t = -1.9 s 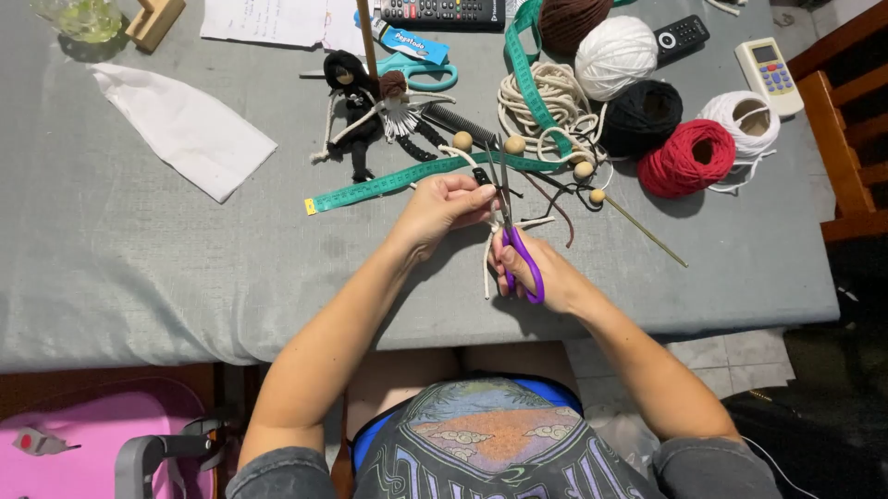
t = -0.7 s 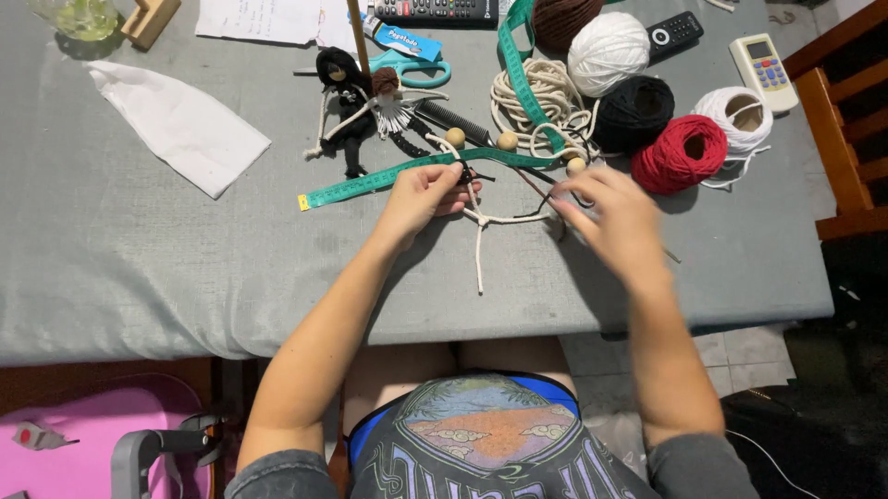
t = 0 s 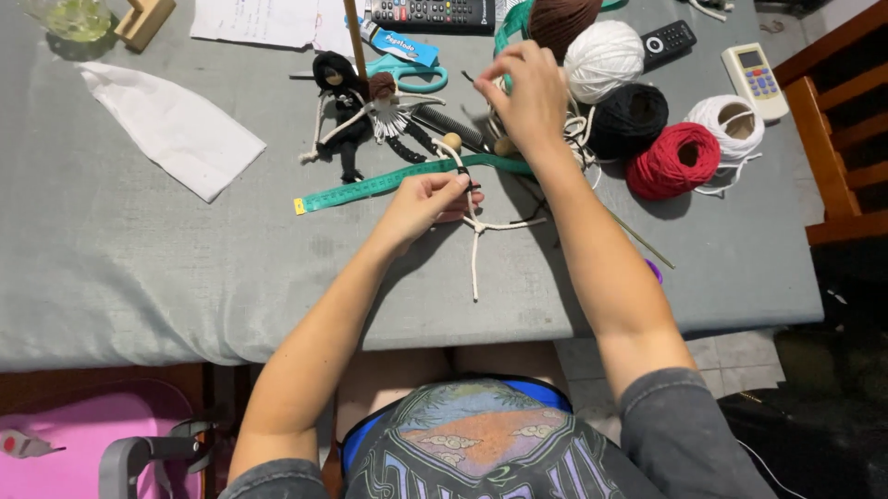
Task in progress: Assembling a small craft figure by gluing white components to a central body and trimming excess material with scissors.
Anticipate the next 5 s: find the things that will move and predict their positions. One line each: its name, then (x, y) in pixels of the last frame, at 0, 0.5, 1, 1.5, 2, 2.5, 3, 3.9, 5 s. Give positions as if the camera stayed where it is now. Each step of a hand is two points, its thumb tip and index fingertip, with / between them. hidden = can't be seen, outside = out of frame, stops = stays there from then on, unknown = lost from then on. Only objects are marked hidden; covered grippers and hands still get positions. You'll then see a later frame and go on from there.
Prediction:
white cord figure with black knots: (470, 205) (471, 203) (483, 229) (483, 229) (483, 229) (483, 229) (483, 229) (496, 217) (487, 253)
blue glue tube: (401, 46) (399, 38) (482, 83) (546, 157) (527, 127) (560, 137) (570, 131) (609, 123) (524, 244)
small blue glue cap: (364, 26) (362, 15) (429, 81) (498, 191) (492, 189) (498, 211) (443, 177) hidden (448, 183)
left hand: (466, 178)/(479, 186) (474, 185)/(475, 185) (444, 122)/(419, 71) (495, 196)/(500, 191) (493, 192)/(498, 196) (498, 204)/(506, 218) (449, 189)/(443, 169) (498, 171)/(491, 177) (482, 274)/(469, 231)
right hand: (476, 83)/(486, 83) (416, 44)/(426, 35) (526, 74)/(522, 77) (578, 129)/(572, 132) (523, 159)/(505, 140) (537, 149)/(521, 142) (556, 134)/(539, 122) (596, 131)/(568, 131) (493, 231)/(497, 226)

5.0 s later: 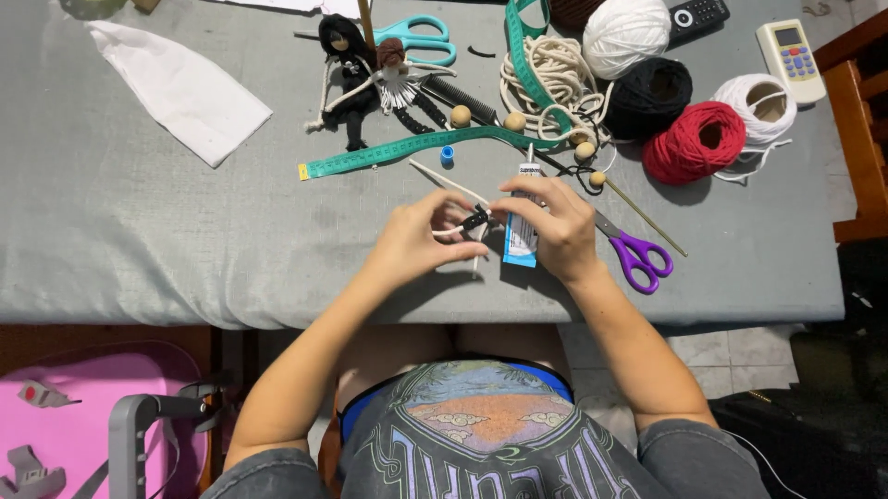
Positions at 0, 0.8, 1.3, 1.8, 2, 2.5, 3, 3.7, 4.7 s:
white cord figure with black knots: (475, 220) (486, 222) (489, 224) (491, 226) stops
blue glue tube: (523, 222) (540, 234) (536, 237) (606, 201) (623, 181) (581, 163) (552, 161) (538, 175) (542, 180)
left hand: (481, 253)/(470, 208) (477, 220)/(494, 211) (495, 231)/(496, 216) (498, 237)/(498, 223) stops
right hand: (495, 209)/(499, 204) (500, 226)/(512, 219) (499, 226)/(506, 223) (592, 192)/(588, 188) (617, 185)/(604, 180) (553, 181)/(547, 178) (518, 182)/(524, 179) (507, 195)/(519, 194) (510, 199)/(522, 196)

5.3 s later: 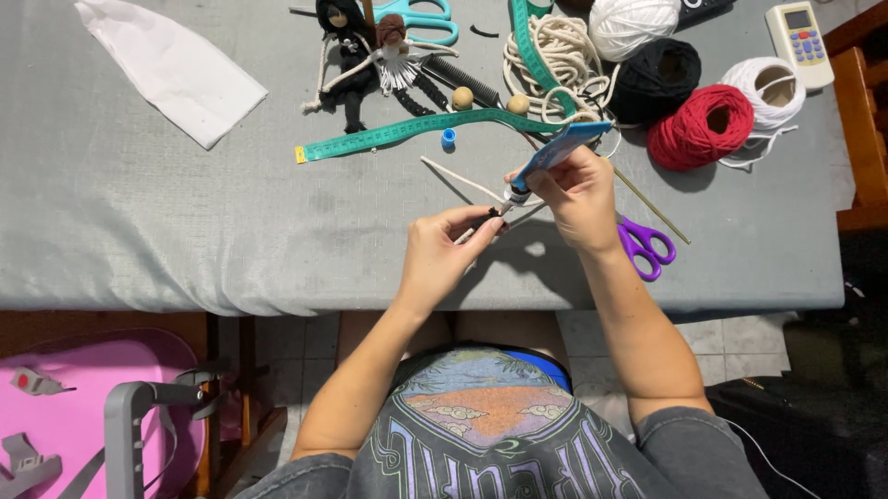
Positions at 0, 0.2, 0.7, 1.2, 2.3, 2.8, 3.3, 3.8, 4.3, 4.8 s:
blue glue tube: (555, 152) (561, 136) (559, 115) (562, 122) (558, 148) (551, 159) (548, 162) (544, 166) (575, 100) (498, 162)
right hand: (515, 174)/(525, 170) (531, 155)/(530, 155) (545, 141)/(528, 140) (541, 145)/(526, 146) (518, 166)/(518, 165) (515, 177)/(518, 172) (514, 179)/(514, 174) (510, 184)/(512, 179) (571, 125)/(557, 129) (500, 177)/(488, 156)

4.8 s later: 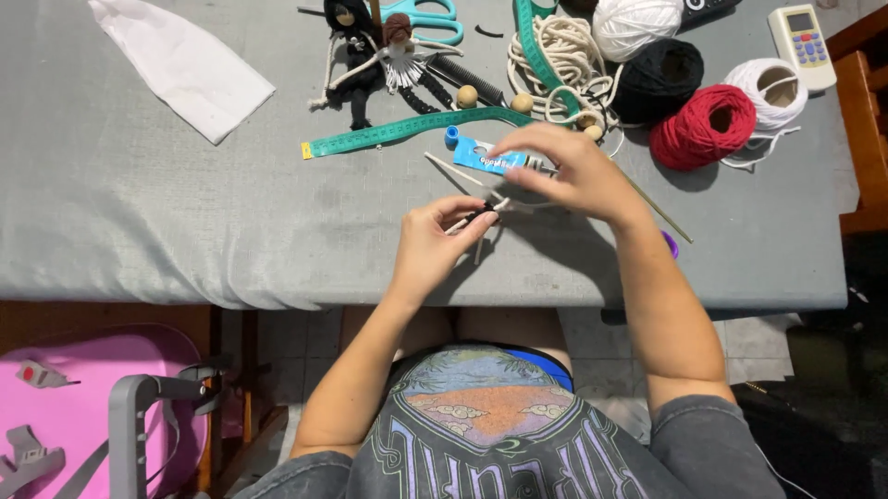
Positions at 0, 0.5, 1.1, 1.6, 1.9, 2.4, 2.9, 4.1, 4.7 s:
right hand: (502, 174)/(490, 154) (492, 224)/(482, 211) (500, 213)/(497, 210) (500, 205)/(494, 206) (499, 200)/(496, 202) (499, 205)/(494, 205) (506, 207)/(500, 209) (500, 204)/(498, 202) (500, 196)/(502, 196)

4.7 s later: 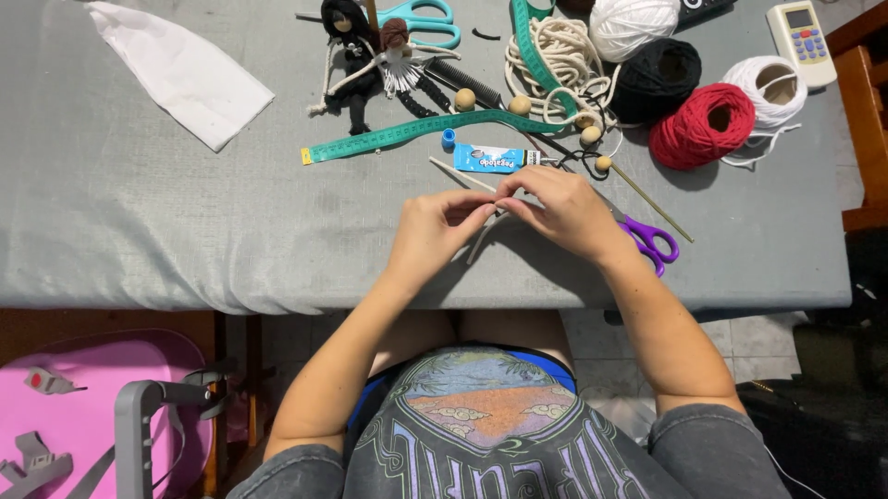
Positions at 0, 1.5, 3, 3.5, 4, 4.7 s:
blue glue tube: (497, 159) (497, 159) (537, 130) (579, 154) (577, 162) (582, 193)
right hand: (500, 199)/(502, 199) (499, 198)/(495, 199) (542, 146)/(549, 138) (549, 173)/(545, 172) (544, 180)/(545, 174) (537, 198)/(548, 199)

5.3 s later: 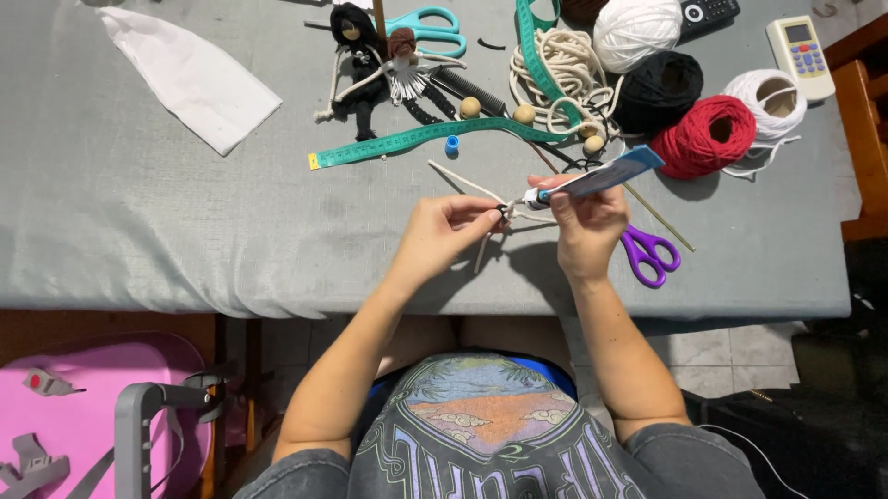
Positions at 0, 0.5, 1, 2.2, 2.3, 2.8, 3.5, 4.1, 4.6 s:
blue glue tube: (597, 177) (583, 171) (576, 182) (622, 143) (605, 125) (593, 133) (517, 168) (513, 162) (513, 162)
right hand: (551, 190)/(557, 187) (541, 191)/(551, 182) (530, 196)/(546, 187) (584, 162)/(595, 151) (596, 142)/(584, 139) (581, 133)/(578, 127) (535, 160)/(520, 172) (494, 213)/(499, 209) (500, 208)/(508, 211)

